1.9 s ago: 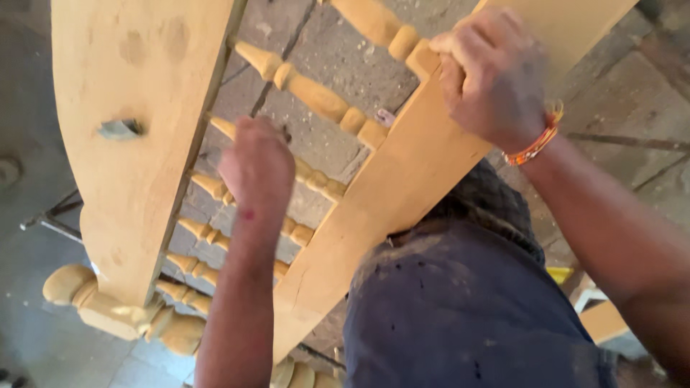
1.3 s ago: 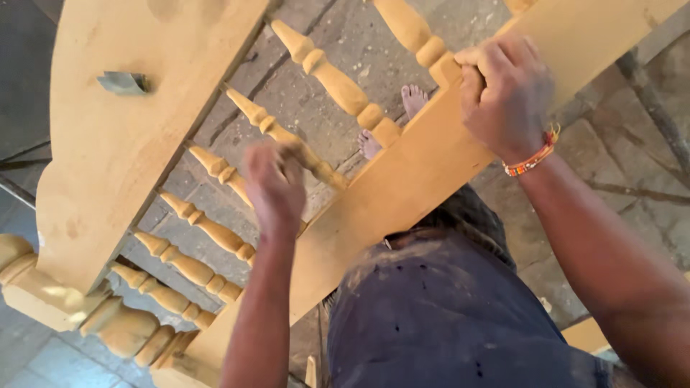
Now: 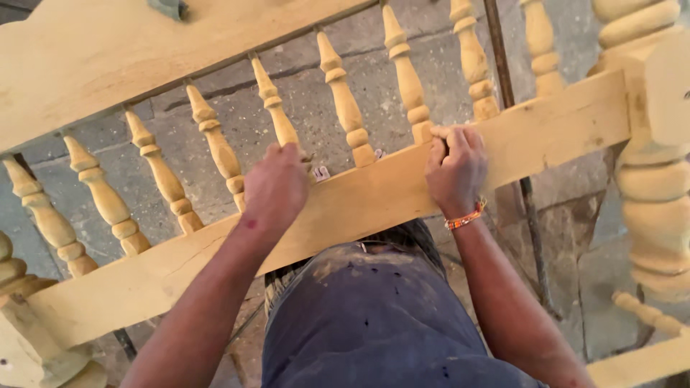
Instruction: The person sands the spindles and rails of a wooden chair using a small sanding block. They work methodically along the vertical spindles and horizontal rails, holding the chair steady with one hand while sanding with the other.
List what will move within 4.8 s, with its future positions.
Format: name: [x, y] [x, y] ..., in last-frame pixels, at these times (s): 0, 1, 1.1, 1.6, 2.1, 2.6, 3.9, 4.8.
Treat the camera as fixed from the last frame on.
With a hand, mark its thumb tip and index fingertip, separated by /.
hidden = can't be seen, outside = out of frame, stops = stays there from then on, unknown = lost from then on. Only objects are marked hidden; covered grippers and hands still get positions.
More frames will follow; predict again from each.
small folded piece of dark sandpaper: [305, 162] [283, 100] [284, 98] [282, 102] [303, 97] [297, 104] [284, 65] [310, 73]
left hand: [301, 166]/[295, 163] [223, 170]/[191, 176] [228, 170]/[206, 180] [221, 173]/[204, 183] [226, 172]/[210, 180] [225, 172]/[214, 181] [225, 167]/[203, 177] [217, 166]/[203, 178]
right hand: [436, 139]/[435, 132] [312, 105]/[284, 98] [320, 90]/[289, 92] [320, 91]/[279, 90] [321, 100]/[318, 109] [305, 97]/[292, 94] [325, 84]/[294, 62] [329, 75]/[311, 61]

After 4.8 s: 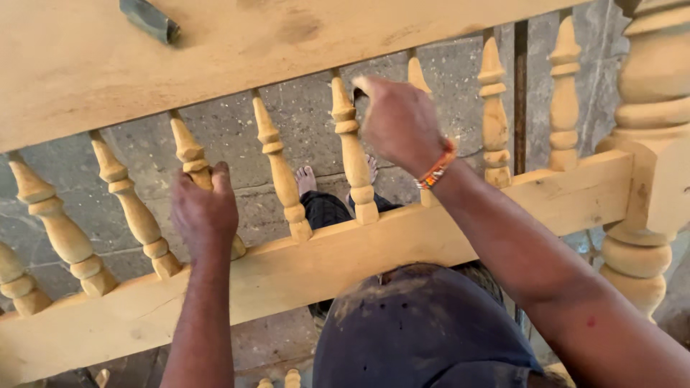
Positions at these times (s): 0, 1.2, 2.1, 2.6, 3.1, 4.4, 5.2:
small folded piece of dark sandpaper: [358, 97] hidden [303, 160] [307, 156] [314, 152] hidden hidden
left hand: [223, 168]/[200, 176] [221, 174]/[195, 180] [212, 183]/[188, 187] [217, 178]/[195, 182] [214, 167]/[189, 172] [204, 156]/[179, 163] [188, 154]/[160, 159]
right hand: [379, 106]/[361, 84] [338, 161]/[303, 157] [328, 159]/[300, 160] [323, 165]/[309, 161] [363, 175]/[322, 169] [371, 154]/[336, 141] [324, 146]/[322, 98]

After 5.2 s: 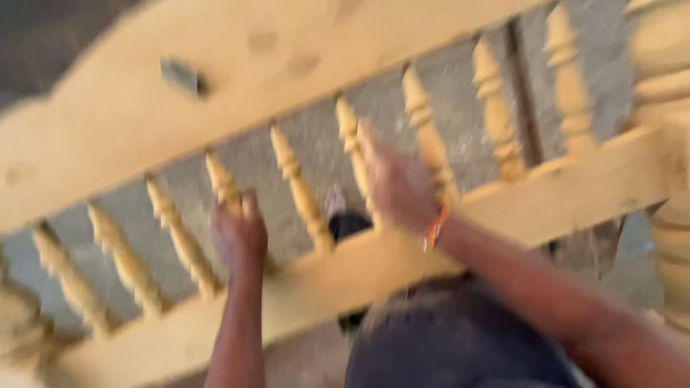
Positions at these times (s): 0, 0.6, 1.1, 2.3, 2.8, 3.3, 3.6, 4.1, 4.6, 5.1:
small folded piece of dark sandpaper: hidden hidden [387, 153] [362, 130] [332, 119] [322, 148] [356, 118] [358, 115] [359, 122] [359, 129]
left hand: [248, 199]/[225, 207] [256, 211]/[230, 222] [329, 209]/[295, 180] [363, 124]/[358, 125] [349, 125]/[340, 122] [329, 150]/[321, 146] [359, 122]/[345, 115] [354, 113]/[352, 106] [361, 115]/[351, 119] [365, 126]/[357, 121]
right hand: [363, 172]/[355, 131] [358, 148]/[356, 149] [386, 174]/[385, 155] [504, 145]/[502, 136] [507, 150]/[504, 145] stops

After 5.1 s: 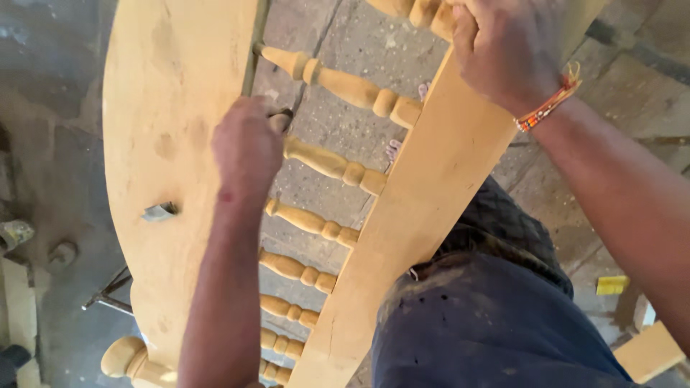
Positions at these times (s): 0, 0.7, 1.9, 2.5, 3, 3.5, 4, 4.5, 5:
small folded piece of dark sandpaper: [280, 117] [268, 104] hidden hidden hidden hidden [306, 93] [302, 93] [299, 93]
left hand: [282, 110]/[272, 111] [267, 99]/[250, 98] [314, 72]/[313, 74] [330, 96]/[327, 93] [324, 76]/[316, 75] [315, 68]/[309, 55] [303, 115]/[297, 115] [290, 85]/[288, 85] [290, 86]/[285, 89]
right hand: [467, 11]/[467, 15] outside/[488, 10] outside outside outside outside outside outside outside

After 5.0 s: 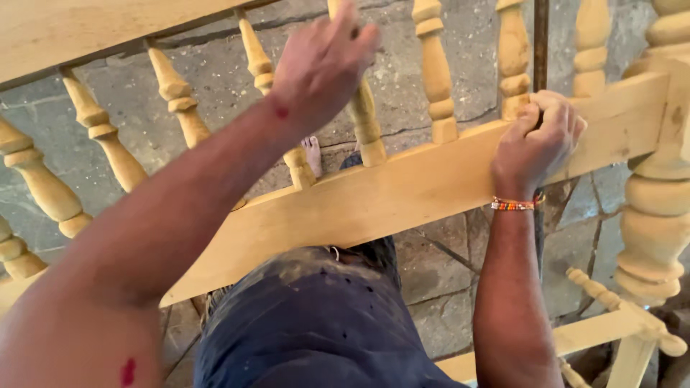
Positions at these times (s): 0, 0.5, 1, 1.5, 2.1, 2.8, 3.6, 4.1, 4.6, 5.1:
small folded piece of dark sandpaper: [359, 68] [363, 66] hidden hidden [341, 100] [339, 91] [341, 170] [322, 49] [290, 58] [302, 51]
left hand: [357, 56]/[349, 53] [354, 53]/[356, 48] [374, 81]/[371, 78] [346, 62]/[345, 61] [337, 108]/[330, 104] [335, 93]/[326, 89] [354, 179]/[347, 175] [153, 131]/[120, 136] [144, 142]/[108, 151] [128, 142]/[105, 160]
right hand: [526, 109]/[527, 101] [527, 110]/[525, 105] [521, 104]/[522, 97] [514, 103]/[514, 95] [501, 97]/[503, 89] [492, 102]/[500, 90] [350, 192]/[351, 171] [341, 63]/[327, 46] [304, 57]/[296, 55] [318, 68]/[305, 46]

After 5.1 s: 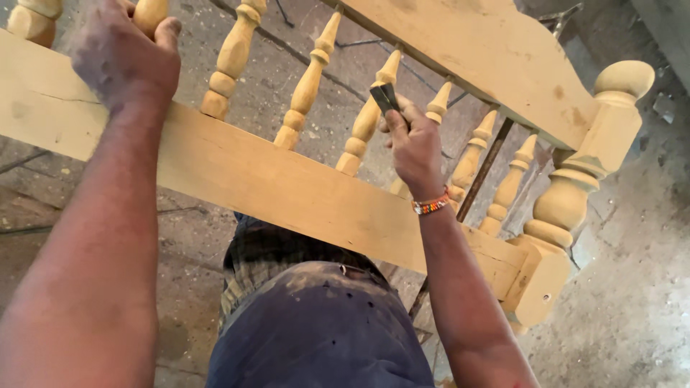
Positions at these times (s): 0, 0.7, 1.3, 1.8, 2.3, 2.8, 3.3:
small folded piece of dark sandpaper: [384, 98] [363, 108] [348, 122] [379, 130] [357, 149] [339, 149] [351, 157]
left hand: [173, 28]/[132, 20] [173, 34]/[135, 26] [159, 31]/[146, 40] [161, 36]/[137, 45] [162, 57]/[128, 57] [159, 63]/[120, 59] [152, 56]/[112, 52]
right hand: [387, 116]/[385, 97] [370, 102]/[380, 96] [360, 118]/[368, 118] [374, 142]/[376, 139] [360, 162]/[371, 162] [347, 167]/[352, 163] [350, 157]/[358, 152]

